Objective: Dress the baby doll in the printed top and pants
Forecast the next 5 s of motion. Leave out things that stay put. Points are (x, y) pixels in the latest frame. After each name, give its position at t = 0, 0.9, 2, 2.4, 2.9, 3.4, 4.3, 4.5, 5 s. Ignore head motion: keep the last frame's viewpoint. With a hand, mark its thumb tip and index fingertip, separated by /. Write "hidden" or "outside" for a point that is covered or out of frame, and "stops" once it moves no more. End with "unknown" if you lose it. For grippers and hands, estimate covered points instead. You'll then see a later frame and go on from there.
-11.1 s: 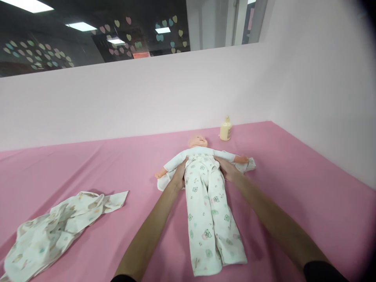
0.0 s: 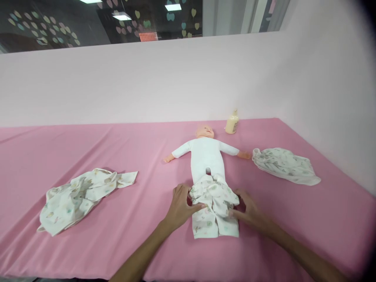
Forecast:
green-printed baby pants: (214, 205) (214, 209) (220, 231) (222, 239) (226, 264) outside (219, 248) (215, 248) (232, 236)
left hand: (206, 203)/(192, 198) (207, 228)/(199, 198) (203, 235)/(196, 209) (200, 238)/(199, 235) (201, 275)/(201, 265) outside/(191, 281) (165, 195)/(170, 202) (159, 189)/(162, 198) (181, 194)/(191, 212)
right hand: (229, 210)/(231, 200) (236, 228)/(230, 209) (238, 234)/(241, 206) (239, 234)/(243, 239) (252, 251)/(259, 260) outside (290, 207)/(279, 204) (268, 223)/(268, 215) (272, 174)/(299, 188)

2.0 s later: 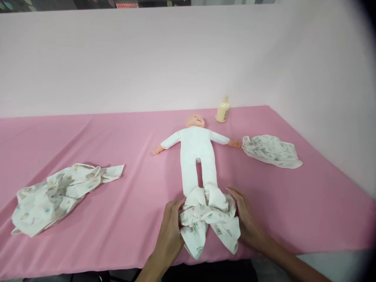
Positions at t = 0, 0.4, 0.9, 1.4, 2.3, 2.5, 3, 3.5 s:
green-printed baby pants: (209, 217) (211, 224) (213, 247) (212, 278) (201, 239) (197, 239) (209, 231) hidden
left hand: (192, 222)/(185, 198) (189, 225)/(189, 223) (188, 259)/(189, 250) outside/(176, 269) (139, 191)/(148, 197) (130, 185)/(137, 194) (144, 192)/(159, 210) unknown
right hand: (225, 218)/(228, 192) (226, 218)/(230, 222) (238, 232)/(243, 239) (280, 278)/(268, 261) (272, 192)/(262, 189) (251, 208)/(252, 201) (254, 160)/(281, 174) (254, 204)/(270, 175)

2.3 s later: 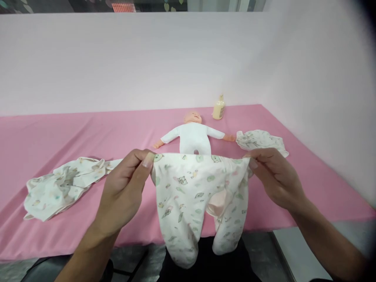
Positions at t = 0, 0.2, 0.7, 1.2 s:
green-printed baby pants: (199, 196) (195, 197) (204, 175) (216, 176)
left hand: (151, 160)/(156, 168) (145, 154)/(149, 164) (161, 145)/(170, 158) (216, 147)/(215, 116)
right hand: (254, 163)/(247, 163) (238, 178)/(240, 175) (236, 132)/(254, 141) (230, 148)/(240, 131)

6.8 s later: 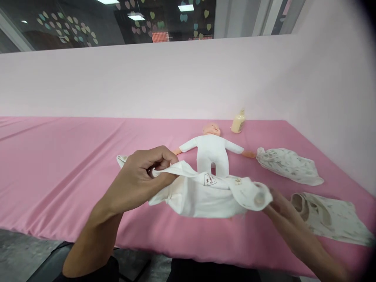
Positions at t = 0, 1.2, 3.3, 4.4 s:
white baby top with yellow print: (209, 194) (203, 230) (195, 173) (195, 175)
right hand: (260, 198)/(254, 182) (258, 214)/(248, 216) (219, 144)/(214, 150) (225, 141)/(215, 144)

